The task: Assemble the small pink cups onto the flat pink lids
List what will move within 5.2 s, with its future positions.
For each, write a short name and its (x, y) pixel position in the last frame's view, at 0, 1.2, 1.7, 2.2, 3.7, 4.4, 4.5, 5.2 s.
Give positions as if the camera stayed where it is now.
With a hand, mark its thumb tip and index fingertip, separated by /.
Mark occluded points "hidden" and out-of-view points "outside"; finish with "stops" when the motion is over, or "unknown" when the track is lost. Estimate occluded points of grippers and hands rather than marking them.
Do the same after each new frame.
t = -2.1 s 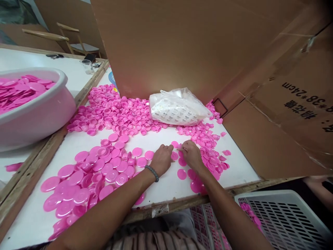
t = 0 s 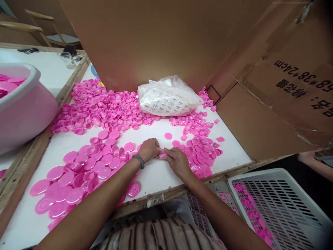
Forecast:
flat pink lid: (163, 156) (135, 139) hidden hidden hidden hidden hidden hidden
flat pink lid: (169, 135) (169, 135) (166, 136) (161, 143) (160, 143) (160, 142) (160, 143) (162, 151)
small pink cup: hidden hidden hidden hidden (160, 140) (160, 141) (160, 141) (162, 149)
left hand: (161, 153)/(160, 149) (139, 139)/(138, 138) (138, 142)/(133, 136) (162, 150)/(162, 142) (158, 148)/(159, 140) (159, 147)/(160, 140) (160, 147)/(160, 141) (164, 151)/(158, 149)
right hand: (163, 156)/(162, 153) (180, 136)/(176, 138) (164, 138)/(167, 137) (183, 138)/(183, 141) (164, 141)/(162, 145) (166, 144)/(161, 146) (166, 144)/(162, 147) (164, 153)/(163, 153)

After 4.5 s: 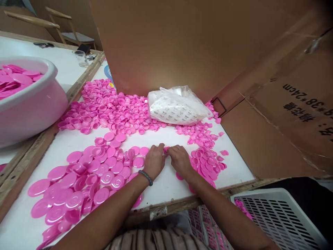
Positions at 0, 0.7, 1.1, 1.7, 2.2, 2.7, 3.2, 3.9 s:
flat pink lid: (166, 151) (168, 160) (169, 164) (169, 163) (132, 156) hidden hidden hidden
small pink cup: (166, 149) (167, 157) hidden hidden hidden hidden hidden hidden
flat pink lid: hidden hidden hidden hidden (182, 159) (182, 159) (177, 160) (175, 163)
small pink cup: hidden hidden hidden hidden hidden (181, 152) (176, 156) (174, 157)
left hand: (166, 155)/(166, 148) (170, 159)/(163, 157) (168, 159)/(164, 159) (166, 165)/(164, 160) (135, 156)/(127, 153) (172, 159)/(173, 152) (168, 158)/(172, 153) (173, 166)/(176, 156)
right hand: (172, 152)/(167, 155) (169, 162)/(168, 162) (167, 168)/(168, 160) (169, 165)/(168, 166) (200, 161)/(197, 165) (182, 156)/(178, 160) (179, 158)/(174, 161) (178, 162)/(173, 163)

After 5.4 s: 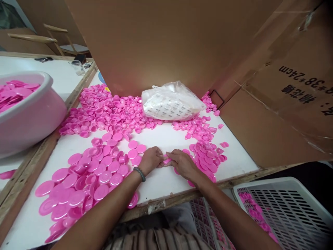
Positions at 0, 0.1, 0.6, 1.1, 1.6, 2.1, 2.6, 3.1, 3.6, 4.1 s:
flat pink lid: (166, 160) (166, 160) (165, 160) (159, 158) (84, 167) hidden hidden hidden hidden hidden
left hand: (169, 156)/(162, 155) (170, 156)/(162, 156) (166, 162)/(161, 159) (164, 157)/(162, 156) (111, 159)/(111, 156) (86, 163)/(84, 163) (84, 169)/(81, 170) (146, 166)/(144, 162) (165, 158)/(167, 154) (162, 155)/(163, 151)
right hand: (169, 161)/(165, 158) (169, 160)/(165, 159) (167, 163)/(163, 158) (166, 158)/(165, 162) (130, 145)/(132, 147) unknown

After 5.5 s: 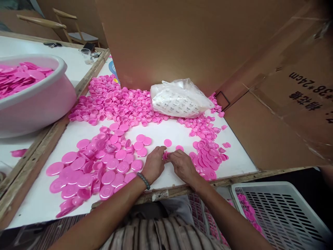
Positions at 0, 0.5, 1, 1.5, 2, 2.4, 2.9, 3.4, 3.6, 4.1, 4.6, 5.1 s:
flat pink lid: (165, 157) (164, 158) (168, 164) (167, 160) (167, 161) (165, 167) (167, 166) (151, 149) (115, 137) hidden hidden hidden
flat pink lid: (168, 142) (168, 142) (168, 142) (168, 142) (168, 142) (168, 142) (168, 142) (168, 142) (168, 142) (168, 143) (170, 149) (168, 148)
small pink cup: hidden hidden hidden hidden hidden hidden hidden hidden hidden (200, 144) (199, 143) (169, 145)
left hand: (164, 159)/(167, 150) (166, 160)/(168, 149) (171, 160)/(170, 157) (167, 157)/(163, 154) (169, 157)/(162, 156) (164, 163)/(162, 158) (168, 162)/(163, 158) (155, 150)/(151, 149) (119, 135)/(113, 134) (170, 146)/(171, 143) (168, 151)/(170, 149) (168, 150)/(168, 142)
right hand: (172, 158)/(167, 161) (171, 158)/(168, 162) (170, 156)/(169, 159) (168, 162)/(165, 155) (167, 161)/(167, 158) (167, 166)/(162, 164) (167, 167)/(165, 159) (181, 156)/(177, 152) (206, 149)/(197, 146) (204, 144)/(199, 144) (201, 143)/(200, 148) (173, 147)/(168, 149)

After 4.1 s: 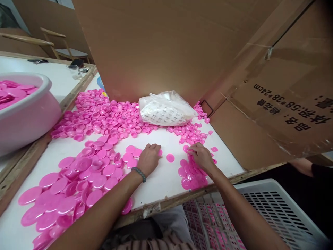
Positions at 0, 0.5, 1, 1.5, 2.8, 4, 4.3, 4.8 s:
flat pink lid: (159, 153) (161, 158) (159, 158) (160, 159) (159, 166) (117, 148) hidden hidden
small pink cup: (189, 151) (189, 150) (159, 155) (159, 156) (159, 163) hidden hidden hidden
small pink cup: hidden hidden hidden hidden hidden (181, 142) (179, 145) (169, 155)
left hand: (161, 156)/(161, 152) (159, 161)/(161, 158) (159, 160)/(159, 152) (159, 160)/(159, 152) (160, 164)/(156, 160) (122, 146)/(118, 144) (160, 160)/(159, 156) (167, 160)/(169, 153)
right hand: (193, 150)/(189, 151) (190, 150)/(189, 155) (164, 156)/(159, 159) (164, 157)/(159, 159) (160, 168)/(159, 167) (182, 143)/(179, 141) (180, 146)/(181, 151) (175, 157)/(173, 162)

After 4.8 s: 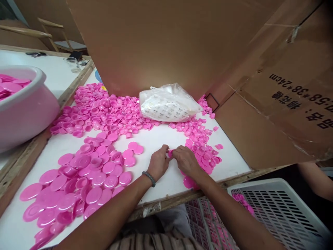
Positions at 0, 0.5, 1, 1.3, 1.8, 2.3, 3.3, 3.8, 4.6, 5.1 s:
flat pink lid: (170, 155) (169, 156) (168, 162) (165, 159) (164, 159) (166, 161) (95, 153) hidden hidden hidden
flat pink lid: hidden hidden hidden hidden hidden hidden hidden (172, 154) (165, 153) (160, 152)
left hand: (169, 158)/(170, 150) (169, 157)/(168, 153) (168, 158)/(165, 157) (166, 156)/(160, 156) (166, 156)/(158, 155) (166, 164)/(161, 158) (105, 150)/(99, 148) (168, 157)/(167, 151) (158, 147)/(160, 147) (160, 156)/(162, 148)
right hand: (177, 155)/(174, 160) (173, 153)/(172, 158) (168, 157)/(164, 157) (166, 161)/(163, 156) (165, 160)/(164, 158) (162, 169)/(164, 165) (185, 150)/(180, 145) (183, 152)/(172, 148) (177, 131)/(172, 132) (181, 130)/(178, 133)

